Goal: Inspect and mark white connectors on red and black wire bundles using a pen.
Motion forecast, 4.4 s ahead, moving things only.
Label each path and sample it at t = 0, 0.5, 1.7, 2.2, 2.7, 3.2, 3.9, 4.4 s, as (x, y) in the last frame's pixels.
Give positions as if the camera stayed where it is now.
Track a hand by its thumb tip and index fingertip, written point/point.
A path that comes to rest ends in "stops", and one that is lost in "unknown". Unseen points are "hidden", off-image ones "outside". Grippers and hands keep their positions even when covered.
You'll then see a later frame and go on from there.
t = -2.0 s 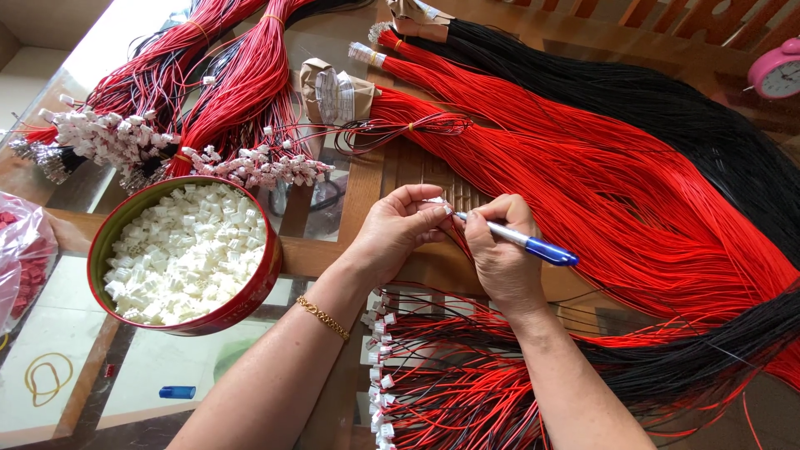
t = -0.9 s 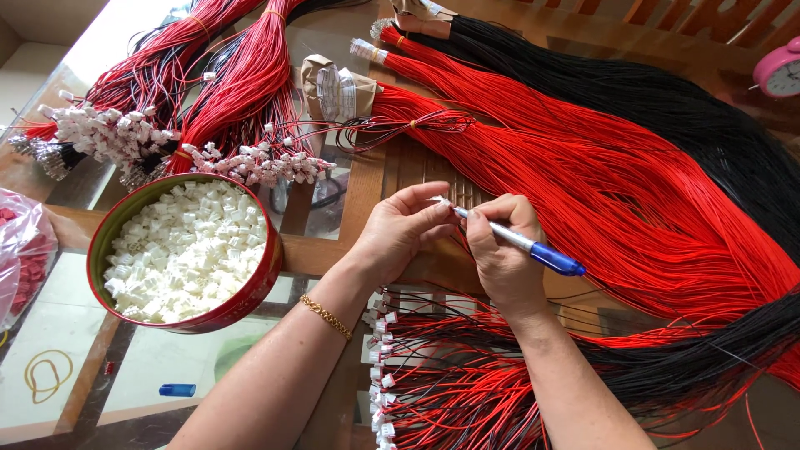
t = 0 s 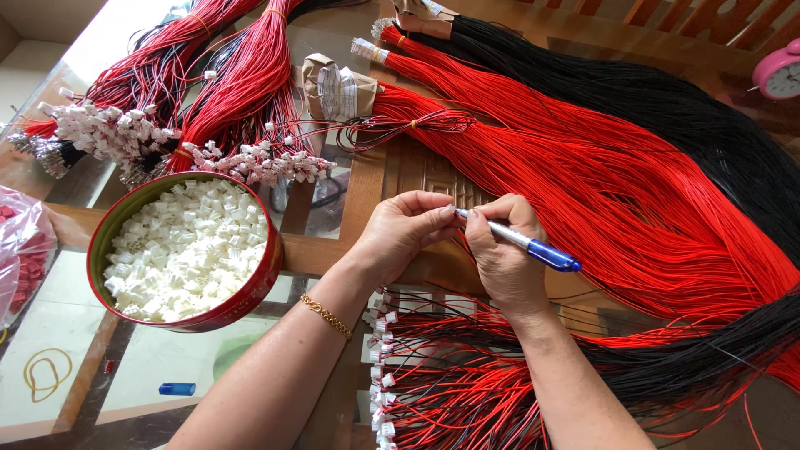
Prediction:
blue and white marker pen: (516, 239) (527, 240) (540, 210) (522, 228) (519, 232) (517, 233) (512, 231) (509, 227)
small bunch of red and black wires with white connectors: (461, 236) (467, 239) (484, 215) (462, 218) stops
left hand: (450, 210)/(448, 200) (448, 207)/(448, 197) (436, 206)/(442, 186) (444, 209)/(447, 194) (443, 213)/(446, 197) (444, 215)/(448, 199) (444, 215)/(448, 199) (430, 203)/(420, 176)
right hand: (475, 215)/(483, 221) (483, 214)/(489, 221) (499, 192)/(501, 198) (467, 207)/(472, 211) (471, 217)/(477, 221) (470, 216)/(477, 222) (468, 217)/(475, 220) (454, 225)/(459, 228)

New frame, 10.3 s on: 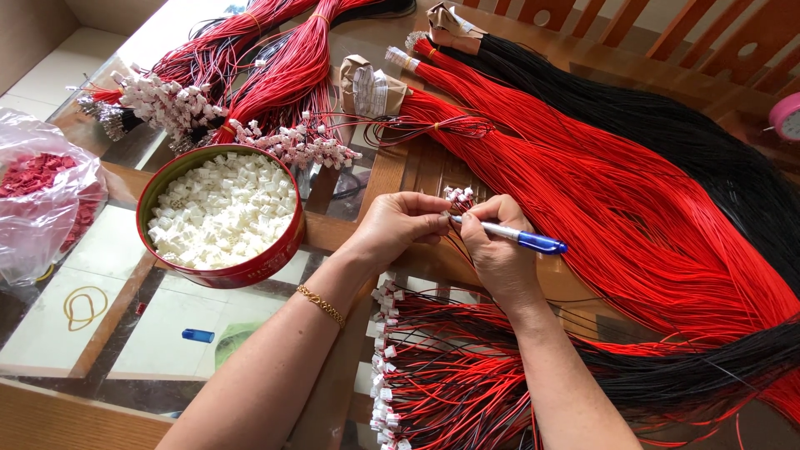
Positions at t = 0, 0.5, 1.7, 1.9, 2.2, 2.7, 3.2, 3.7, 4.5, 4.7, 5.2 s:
blue and white marker pen: (508, 233) (509, 223) (509, 219) (519, 218) (525, 221) (514, 236) (512, 236) (514, 237) (515, 234) (515, 229) (530, 225)
left hand: (449, 221)/(446, 205) (445, 214)/(444, 201) (393, 293)/(407, 295) (419, 263)/(429, 258) (444, 223)/(446, 204) (444, 225)/(447, 210) (448, 224)/(446, 216) (450, 224)/(449, 216) (448, 222)/(447, 213) (437, 212)/(442, 202) (424, 250)/(423, 234)
right hand: (465, 220)/(471, 223) (462, 219)/(465, 223) (464, 226)/(468, 225) (472, 222)/(475, 223) (478, 208)/(482, 212) (467, 225)/(474, 225) (468, 228)/(475, 227) (469, 227)/(476, 226) (464, 226)/(470, 228) (469, 222)/(471, 226) (487, 209)/(491, 213)

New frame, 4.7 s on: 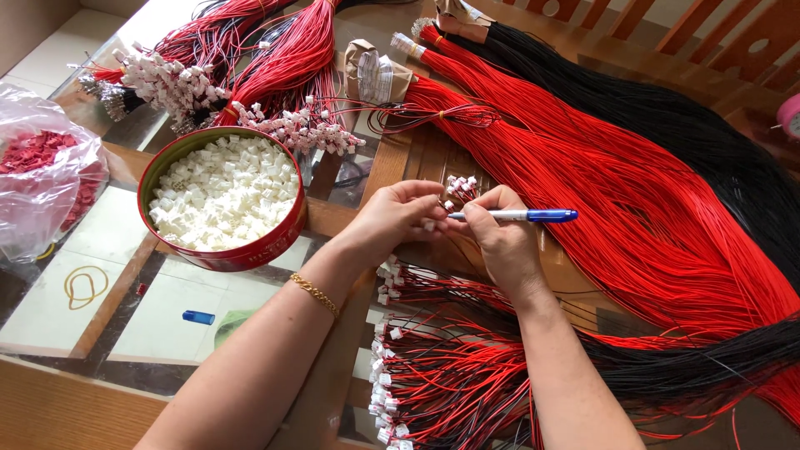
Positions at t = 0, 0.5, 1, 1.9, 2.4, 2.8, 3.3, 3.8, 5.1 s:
blue and white marker pen: (512, 215) (527, 211) (532, 217) (518, 233) (515, 233) (515, 232) (527, 236) (511, 213) (520, 215)
left hand: (434, 197)/(440, 187) (420, 234)/(420, 219) (439, 228)/(446, 216) (443, 218)/(448, 207) (444, 218)/(449, 207) (445, 217)/(450, 205) (442, 217)/(446, 204) (401, 255)/(413, 243) (439, 199)/(445, 188)
right hand: (467, 207)/(468, 211) (485, 193)/(489, 198) (487, 199)/(494, 206) (471, 220)/(479, 222) (471, 219)/(478, 219) (471, 220)/(477, 219) (476, 215)/(482, 222) (463, 222)/(468, 224) (472, 199)/(479, 202)

